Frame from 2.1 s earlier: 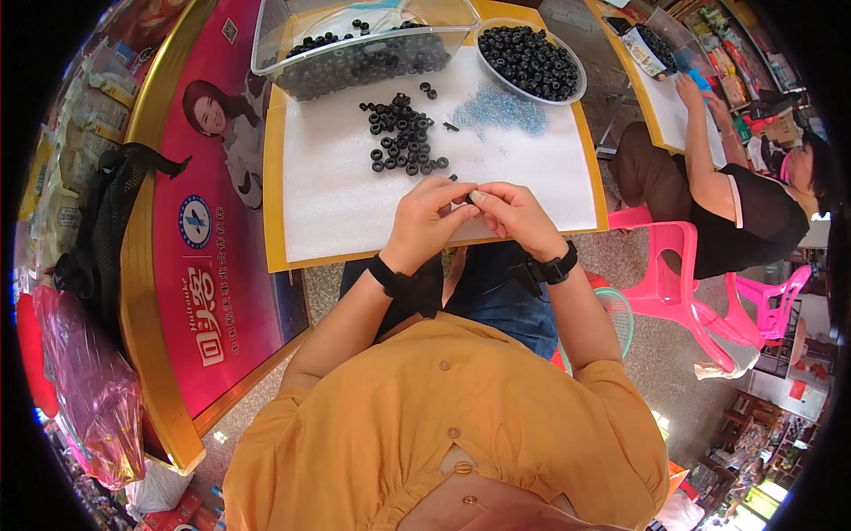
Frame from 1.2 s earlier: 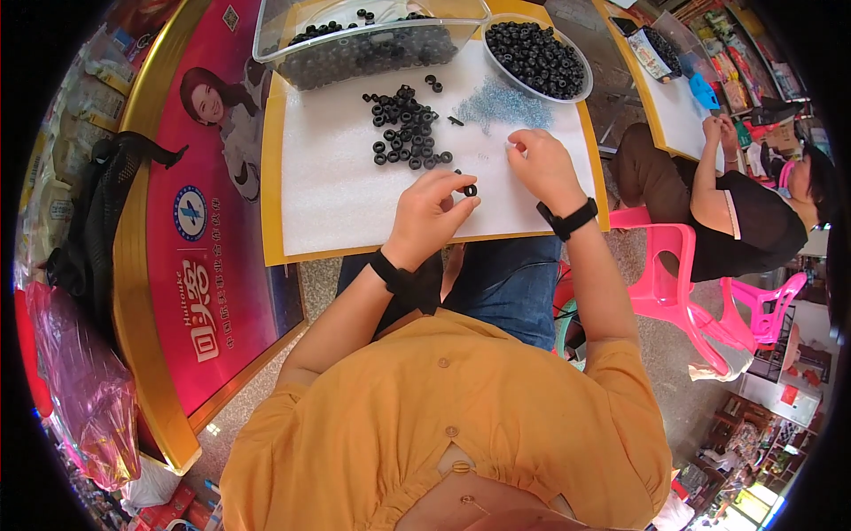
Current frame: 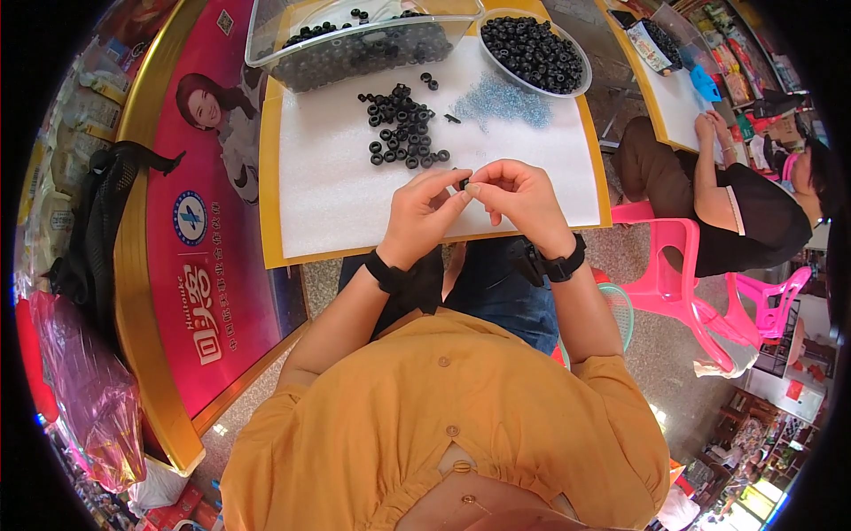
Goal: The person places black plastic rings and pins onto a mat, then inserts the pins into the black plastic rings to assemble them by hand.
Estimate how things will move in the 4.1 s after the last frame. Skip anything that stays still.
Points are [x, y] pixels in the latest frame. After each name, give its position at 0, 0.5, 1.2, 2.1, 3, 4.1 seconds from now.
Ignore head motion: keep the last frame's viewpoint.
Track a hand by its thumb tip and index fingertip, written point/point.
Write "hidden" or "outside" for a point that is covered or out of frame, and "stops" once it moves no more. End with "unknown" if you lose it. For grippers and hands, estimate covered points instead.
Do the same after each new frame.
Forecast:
right hand: [475, 187]/[472, 183] [469, 170]/[469, 170] [470, 162]/[469, 160] [481, 180]/[480, 177] [465, 130]/[467, 130] [500, 198]/[493, 183]

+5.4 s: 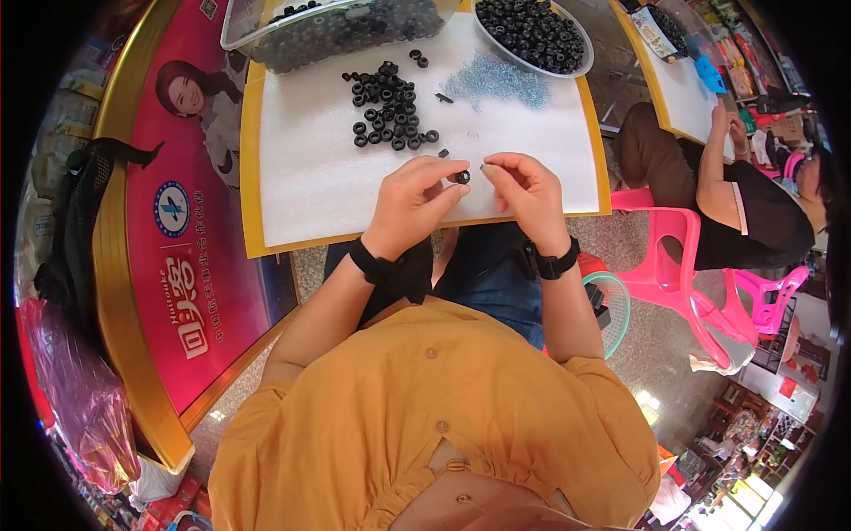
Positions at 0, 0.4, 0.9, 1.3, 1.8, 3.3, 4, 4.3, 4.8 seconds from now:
black plastic pin: [485, 165] [504, 166] [499, 169] [498, 165] [489, 176] [474, 176] stops
right hand: [487, 176]/[483, 167] [519, 167]/[521, 162] [510, 178]/[507, 167] [506, 173]/[503, 161] [494, 181]/[491, 170] [485, 175]/[477, 170] [480, 174]/[467, 181] [476, 174]/[466, 181] [469, 168]/[468, 182]

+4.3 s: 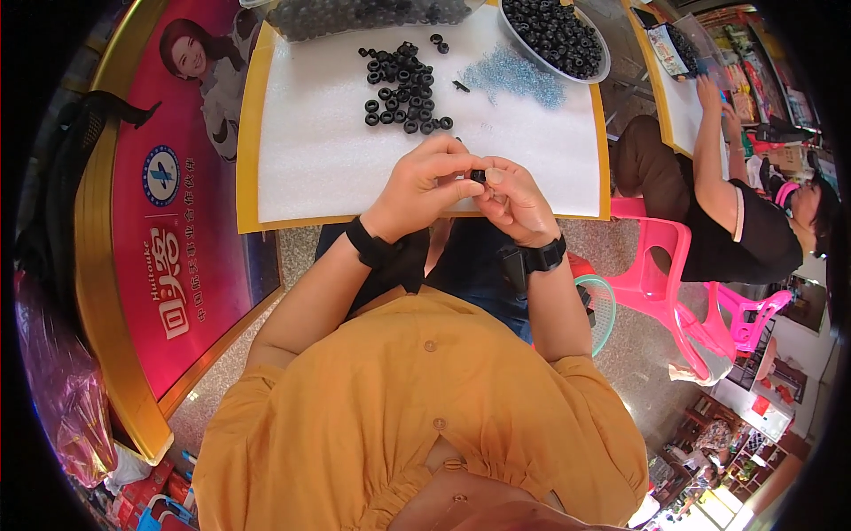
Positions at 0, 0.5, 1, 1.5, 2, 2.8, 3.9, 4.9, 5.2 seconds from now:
black plastic ring: [477, 175] [474, 172] [472, 167] [470, 172] [479, 175] [490, 157] hidden hidden hidden
black plastic pin: [481, 175] [478, 171] [475, 167] [478, 171] [481, 175] [490, 157] hidden hidden hidden
black plastic ring: hidden hidden hidden hidden hidden hidden hidden [467, 140] [474, 159]
left hand: [476, 189]/[484, 166] [472, 182]/[479, 163] [469, 178]/[476, 155] [473, 183]/[477, 161] [472, 187]/[480, 163] [473, 187]/[472, 146] [474, 175]/[482, 157] [462, 156]/[463, 133] [471, 171]/[472, 154]
right hand: [487, 166]/[475, 173] [481, 159]/[477, 173] [487, 155]/[465, 169] [477, 160]/[469, 173] [494, 159]/[468, 176] [515, 142]/[485, 149] [442, 49]/[450, 44] [473, 143]/[470, 132] [487, 163]/[485, 158]

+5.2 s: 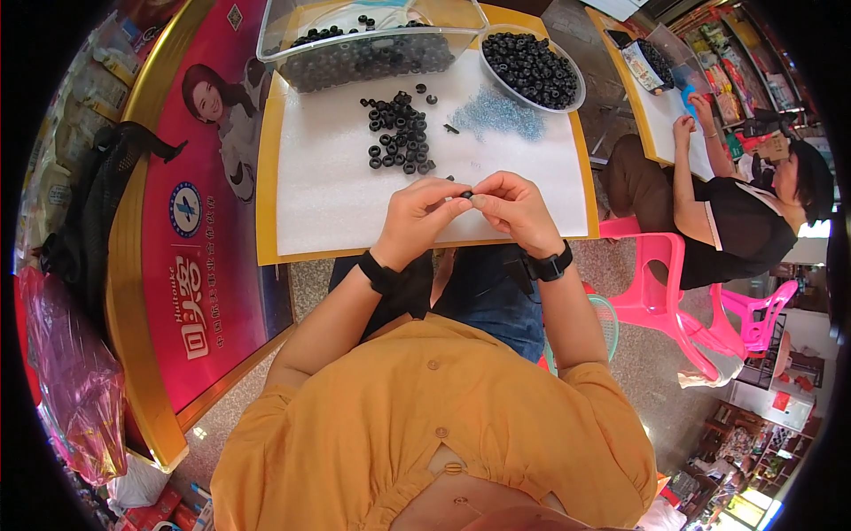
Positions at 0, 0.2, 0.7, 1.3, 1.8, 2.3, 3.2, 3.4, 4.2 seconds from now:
black plastic ring: [467, 194] [464, 193] [460, 194] [458, 194] [460, 198] [467, 201] [458, 188] [429, 171] [445, 178]
black plastic pin: [449, 178] [449, 178] [449, 178] [449, 178] [449, 178] [449, 178] [449, 178] [449, 178] [470, 183]
left hand: [465, 205]/[465, 189] [467, 205]/[467, 188] [466, 208]/[464, 187] [466, 206]/[460, 187] [469, 210]/[462, 192] [470, 214]/[468, 195] [459, 199]/[458, 182] [433, 184]/[432, 165] [443, 189]/[444, 171]
right hand: [478, 196]/[476, 192] [478, 197]/[472, 190] [484, 169]/[485, 168] [484, 175]/[485, 172] [469, 198]/[471, 196] [473, 198]/[480, 193] [497, 150]/[498, 148] [493, 150]/[490, 149] [468, 191]/[468, 181]

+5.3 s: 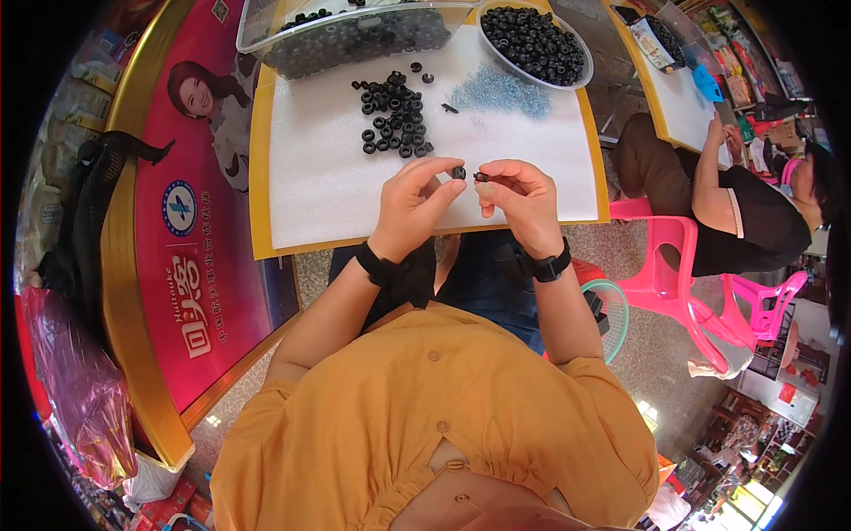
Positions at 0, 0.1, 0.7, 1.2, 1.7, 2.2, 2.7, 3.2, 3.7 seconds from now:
black plastic ring: [456, 172] [458, 173] [459, 174] [458, 174] [464, 180] [470, 185] stops

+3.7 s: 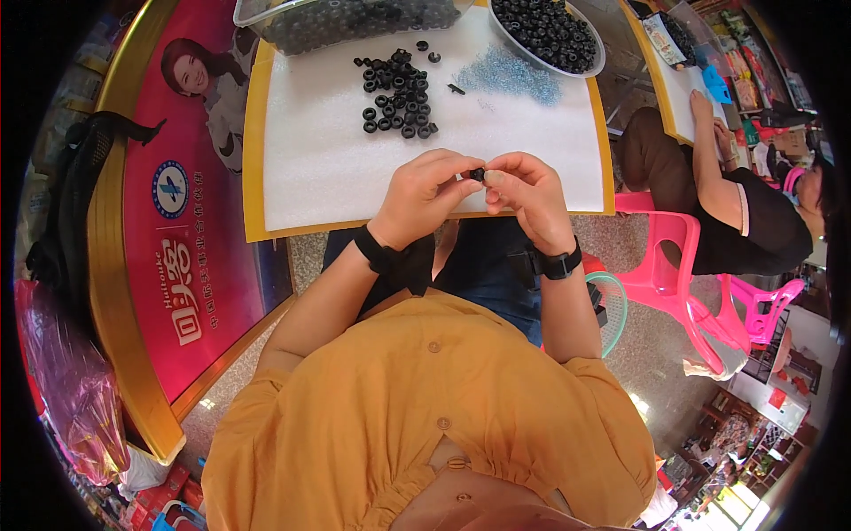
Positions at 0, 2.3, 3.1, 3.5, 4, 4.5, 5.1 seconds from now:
left hand: [476, 185]/[481, 162] [480, 179]/[485, 170] [453, 158]/[453, 128] [458, 163]/[461, 146] [465, 174]/[471, 143] stops
right hand: [494, 175]/[486, 165] [436, 89]/[423, 73] [463, 129]/[456, 148] [472, 145]/[461, 168] [481, 154]/[473, 169] [495, 104]/[495, 103] [501, 128]/[500, 126]

